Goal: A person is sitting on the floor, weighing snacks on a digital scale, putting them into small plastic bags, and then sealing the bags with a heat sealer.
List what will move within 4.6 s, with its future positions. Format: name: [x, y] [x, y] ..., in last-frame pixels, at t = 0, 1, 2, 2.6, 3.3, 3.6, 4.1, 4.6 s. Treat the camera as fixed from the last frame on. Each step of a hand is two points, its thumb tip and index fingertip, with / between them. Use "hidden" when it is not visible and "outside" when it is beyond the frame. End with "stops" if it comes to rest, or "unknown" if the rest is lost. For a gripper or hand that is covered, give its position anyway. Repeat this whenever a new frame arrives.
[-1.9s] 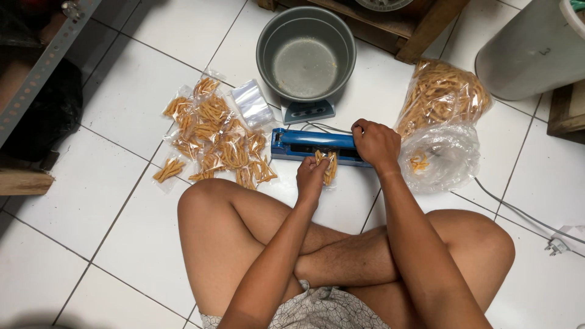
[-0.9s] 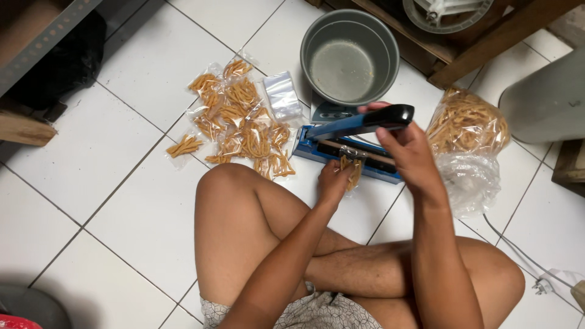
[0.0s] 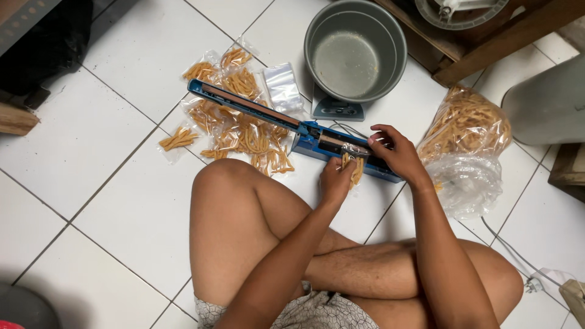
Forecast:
small filled snack packet: [353, 167] [355, 170] [360, 161] [360, 159] [301, 96] [248, 53] stops
left hand: [355, 162]/[350, 167] [356, 162]/[351, 167] [367, 169]/[359, 161] [363, 166]/[356, 158] [309, 118]/[292, 105] [292, 117]/[268, 89] [342, 133]/[347, 126] [433, 194]/[411, 182]
right hand: [369, 143]/[371, 129] [352, 149]/[349, 141] [364, 142]/[362, 137] [373, 143]/[368, 145] [312, 111]/[312, 100] [278, 96]/[276, 84] [366, 133]/[363, 129] [450, 191]/[447, 192]

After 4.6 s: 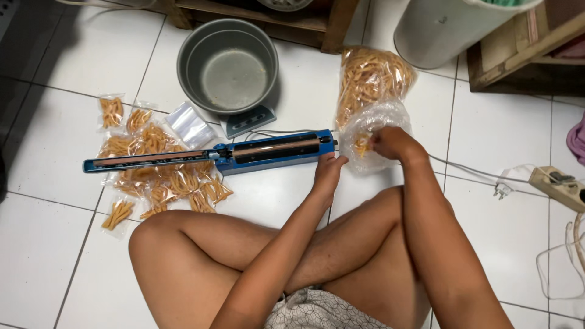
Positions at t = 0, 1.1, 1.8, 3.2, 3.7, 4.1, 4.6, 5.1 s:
handful of snack sticks: [363, 144] hidden [377, 118] [223, 97] [228, 96] stops
left hand: [347, 158]/[333, 155] [358, 121]/[362, 124] [358, 122]/[360, 105] [220, 120]/[214, 108] [249, 136]/[245, 121] [343, 158]/[350, 148] [358, 155]/[357, 134] [342, 138]/[336, 120]
right hand: [372, 146]/[373, 147] [355, 133]/[357, 139] [369, 129]/[372, 130] [222, 106]/[215, 97] [304, 108]/[301, 104] [367, 135]/[366, 138] [355, 128]/[358, 133] [366, 131]/[364, 133]

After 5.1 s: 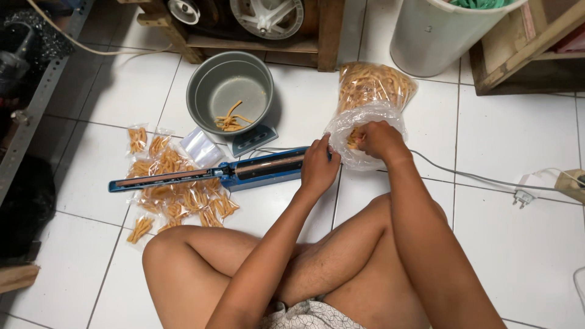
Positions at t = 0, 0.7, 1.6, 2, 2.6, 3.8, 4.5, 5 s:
small clear plastic bag: [202, 148] [202, 148] [202, 148] [202, 148] [201, 142] [245, 138] [276, 149] [277, 148]
left hand: [335, 153]/[329, 136] [251, 170]/[256, 161] [163, 155]/[162, 145] [181, 158]/[161, 143] [175, 148]/[179, 149] [208, 145]/[208, 141] [190, 156]/[192, 153] [198, 140]/[195, 149]
right hand: [361, 144]/[360, 146] [281, 146]/[279, 138] [217, 162]/[211, 165] [203, 155]/[200, 157] [196, 148]/[199, 149] [222, 135]/[222, 129] [260, 141]/[260, 141] [262, 137]/[262, 136]

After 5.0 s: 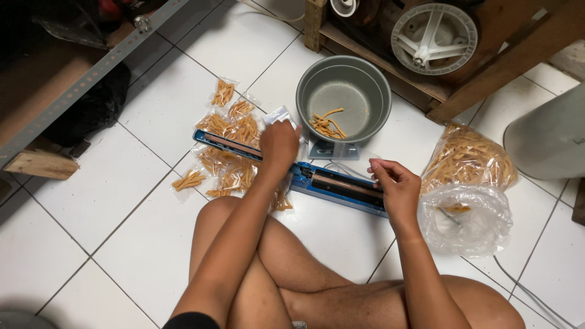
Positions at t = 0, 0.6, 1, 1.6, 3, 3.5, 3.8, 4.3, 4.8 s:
small clear plastic bag: [359, 171] [349, 195] [353, 200] [347, 198] [348, 214] [347, 213] [344, 206] [343, 167] [297, 116]
left hand: [301, 130]/[289, 135] [350, 198]/[355, 200] [354, 194]/[360, 195] [352, 192]/[353, 195] [356, 198]/[369, 201] [360, 229]/[359, 222] [354, 221]/[350, 212] [348, 187]/[346, 177] [310, 130]/[305, 122]
right hand: [374, 163]/[373, 161] [355, 195]/[357, 183] [360, 192]/[356, 187] [360, 196]/[358, 188] [351, 201]/[345, 216] [346, 200]/[343, 221] [349, 201]/[341, 205] [363, 149]/[359, 141] [324, 132]/[321, 114]

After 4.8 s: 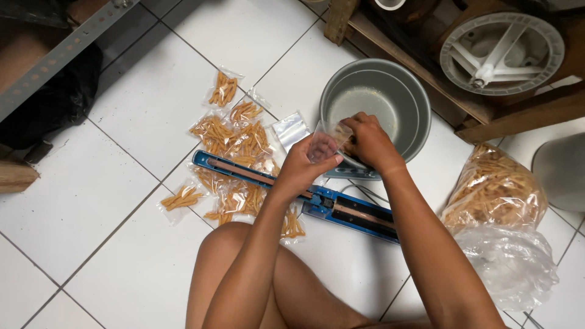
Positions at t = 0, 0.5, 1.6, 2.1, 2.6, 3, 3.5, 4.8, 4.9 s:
small clear plastic bag: [329, 143] [352, 147] [357, 154] [357, 156] [359, 159] [360, 159] [364, 164] [334, 137] [335, 138]
few curved snack sticks: hidden [370, 134] [368, 144] [366, 152] [365, 155] [362, 157] [359, 160] [327, 140] [327, 141]
left hand: [342, 158]/[335, 147] [365, 161]/[359, 150] [368, 171]/[365, 156] [372, 173]/[366, 159] [375, 174]/[370, 161] [374, 177]/[372, 163] [383, 183]/[382, 162] [355, 158]/[350, 140] [356, 159]/[351, 143]
right hand: [346, 148]/[343, 125] [369, 140]/[363, 126] [375, 137]/[376, 127] [367, 147]/[363, 134] [379, 144]/[378, 133] [379, 162]/[376, 142] [373, 156]/[372, 144] [362, 149]/[356, 135] [367, 140]/[358, 128]

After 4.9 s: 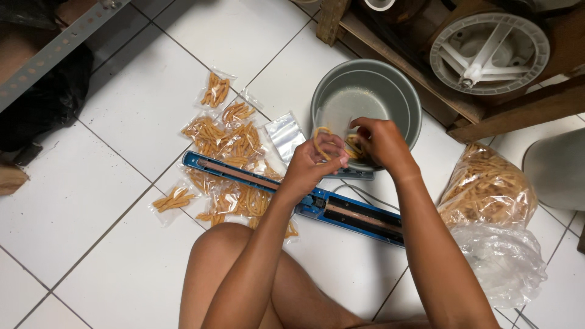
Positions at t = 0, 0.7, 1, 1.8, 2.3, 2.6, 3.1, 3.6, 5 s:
handful of snack sticks: [328, 155] [328, 155] [328, 155] [350, 137] [357, 132] [357, 142] [389, 117] [354, 145] [328, 145]
small clear plastic bag: [326, 140] [344, 158] [345, 158] [327, 135] [333, 142] [335, 143] [344, 153] [348, 154] [329, 143]
few curved snack sticks: [319, 143] [336, 157] [337, 159] [319, 140] [323, 140] [324, 142] [334, 153] [337, 156] [322, 146]
curved snack stick: [353, 140] [364, 140] [356, 154] [336, 135] [340, 139] [343, 141] [352, 153] [354, 159] [337, 145]
left hand: [348, 160]/[342, 144] [358, 179]/[354, 159] [359, 180]/[358, 159] [345, 160]/[340, 136] [314, 134]/[345, 139] [348, 168]/[349, 143] [355, 176]/[355, 155] [356, 182]/[358, 160] [350, 161]/[344, 144]
right hand: [359, 141]/[350, 129] [371, 142]/[372, 126] [367, 142]/[364, 137] [346, 144]/[348, 143] [357, 135]/[356, 125] [359, 131]/[359, 124] [404, 100]/[403, 92] [360, 130]/[361, 118] [340, 147]/[340, 140]

